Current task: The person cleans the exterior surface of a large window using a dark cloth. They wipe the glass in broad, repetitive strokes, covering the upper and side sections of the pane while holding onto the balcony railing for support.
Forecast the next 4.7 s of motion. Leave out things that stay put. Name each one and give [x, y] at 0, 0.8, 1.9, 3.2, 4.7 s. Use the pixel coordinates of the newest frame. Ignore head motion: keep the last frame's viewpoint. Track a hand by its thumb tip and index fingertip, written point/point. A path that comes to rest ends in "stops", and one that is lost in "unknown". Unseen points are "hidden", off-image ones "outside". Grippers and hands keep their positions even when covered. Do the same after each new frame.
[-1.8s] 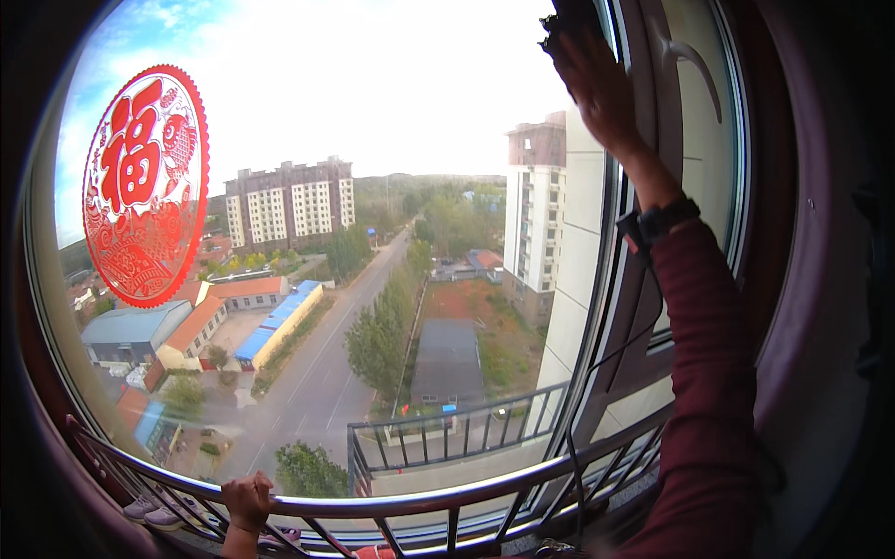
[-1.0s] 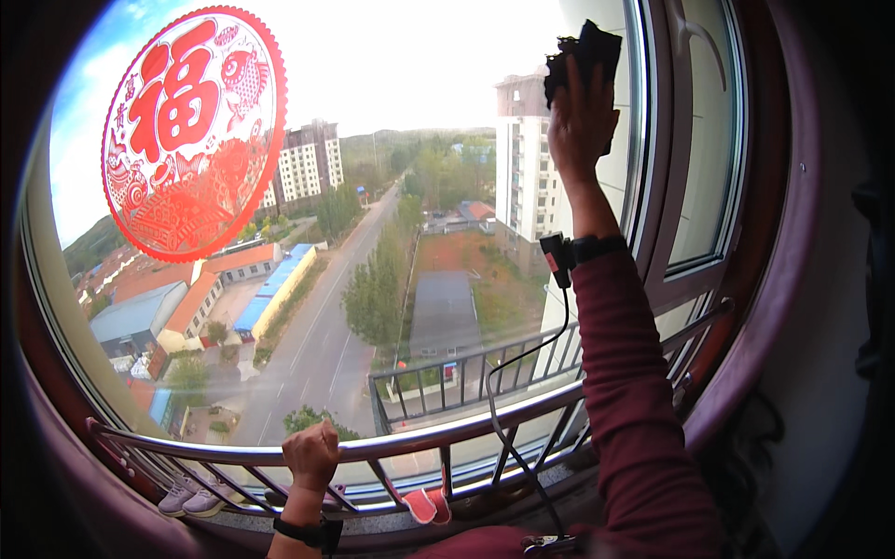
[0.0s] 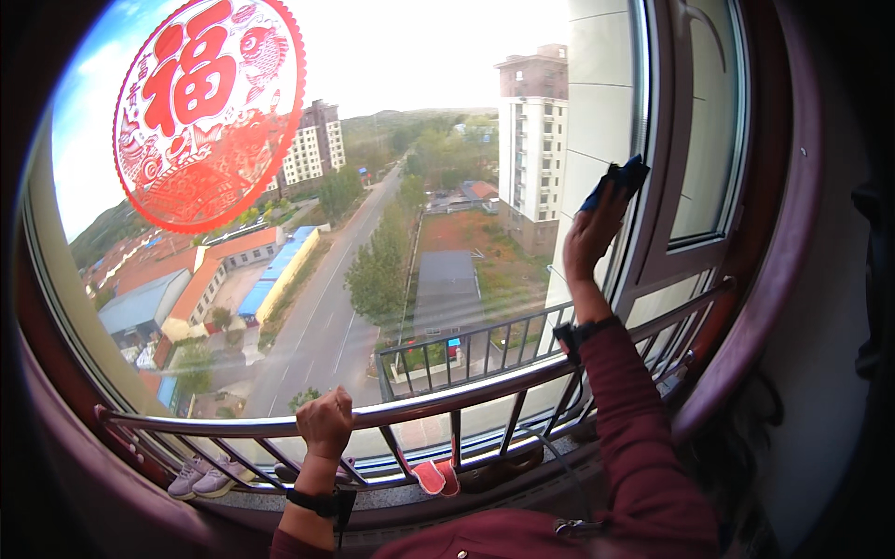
dark blue cloth: [615, 189] outside [247, 272] outside [532, 55]
left hand: [342, 390]/[341, 409] [333, 398]/[332, 418] [363, 402]/[356, 412] [346, 413]/[342, 405] [332, 420]/[329, 426]
right hand: [578, 209]/[602, 180] outside [303, 284]/[271, 261] outside [560, 78]/[533, 55]

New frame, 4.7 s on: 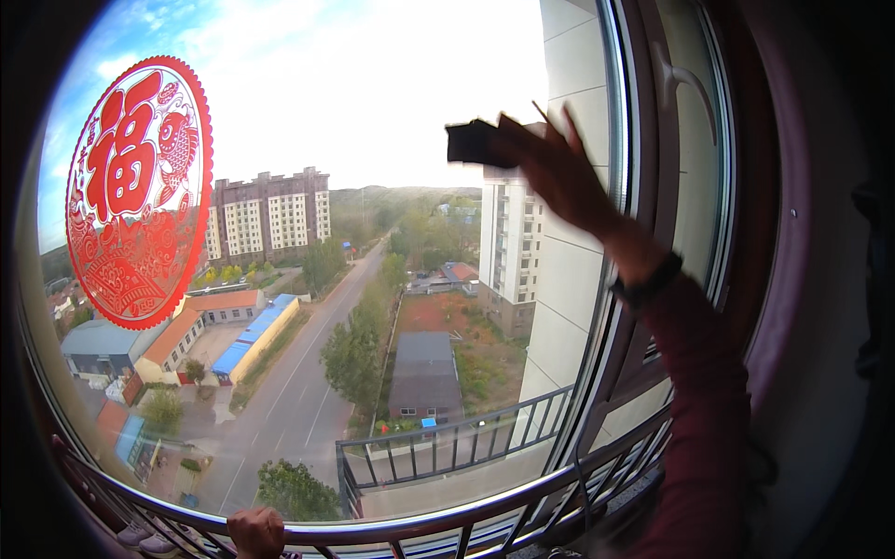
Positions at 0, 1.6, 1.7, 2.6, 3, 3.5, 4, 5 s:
dark blue cloth: [492, 144] [346, 422] [351, 448] [274, 480] [393, 260] [469, 87] [475, 140] [558, 126]
left hand: [273, 520]/[270, 525] [285, 513]/[281, 526] [286, 513]/[281, 526] [271, 514]/[269, 520] [260, 502]/[260, 517] [251, 502]/[250, 518] [245, 500]/[248, 514] [245, 509]/[240, 497]
right hand: [524, 172]/[492, 146] [387, 393]/[339, 390] [391, 421]/[346, 424] [306, 473]/[269, 466] [436, 267]/[393, 253] [503, 144]/[483, 102] [526, 172]/[485, 142] [585, 146]/[567, 126]

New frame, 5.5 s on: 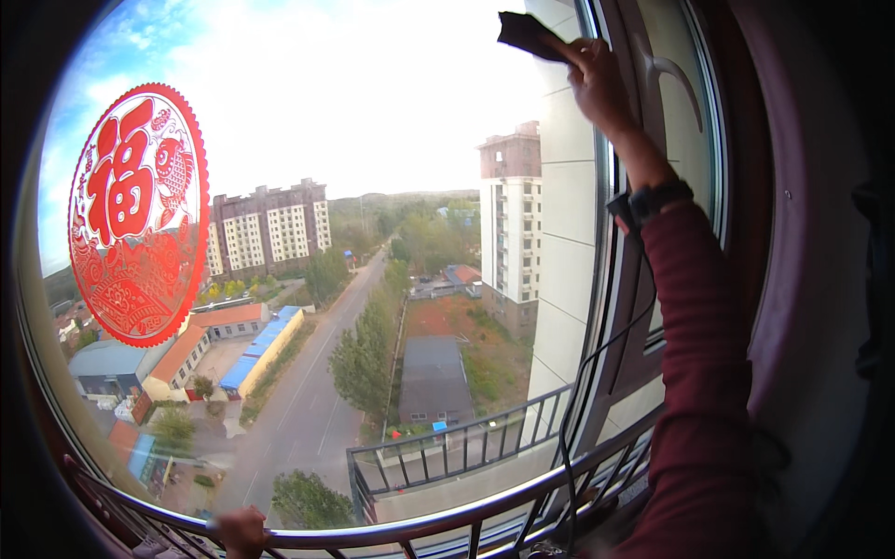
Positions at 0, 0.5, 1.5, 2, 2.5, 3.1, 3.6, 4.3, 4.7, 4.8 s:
dark blue cloth: [536, 39] [507, 330] [560, 260] [393, 376] [574, 367] [292, 443] [577, 311] [223, 362] [125, 413] [116, 427]
left hand: [253, 508]/[258, 522] [259, 504]/[263, 521] [265, 502]/[266, 518] [263, 503]/[264, 518] [264, 502]/[266, 518] [271, 503]/[274, 517] [274, 506]/[276, 517] [258, 525]/[255, 526] [120, 474]/[121, 478] [114, 470]/[119, 479]
right hand: [569, 70]/[546, 45] [541, 321]/[527, 312] [549, 299]/[556, 259] [434, 402]/[403, 373] [559, 396]/[578, 364] [326, 470]/[286, 444] [567, 321]/[582, 279] [261, 402]/[209, 356] [148, 434]/[121, 410] [132, 437]/[111, 419]

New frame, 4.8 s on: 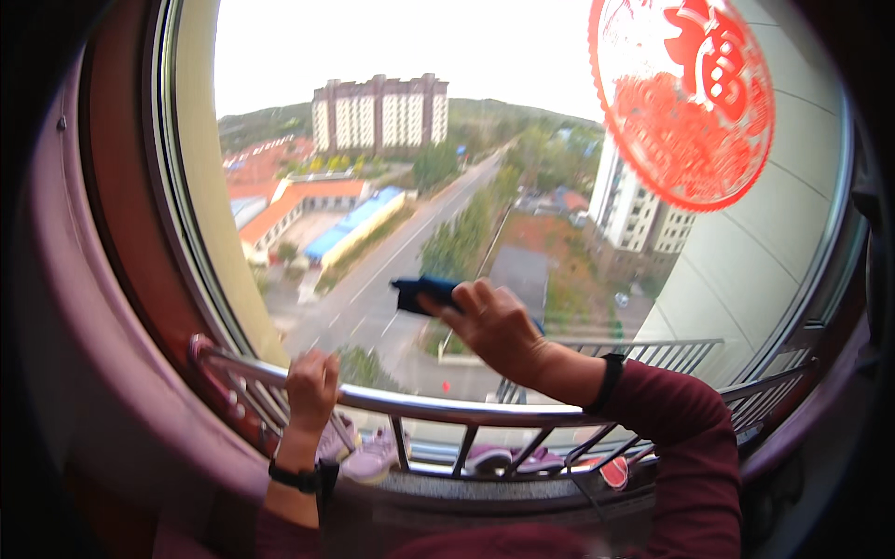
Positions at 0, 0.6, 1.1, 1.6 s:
dark blue cloth: [431, 296] outside [328, 249] [579, 344]
right hand: [467, 310]/[429, 284] outside [327, 260]/[303, 258] [599, 350]/[586, 347]

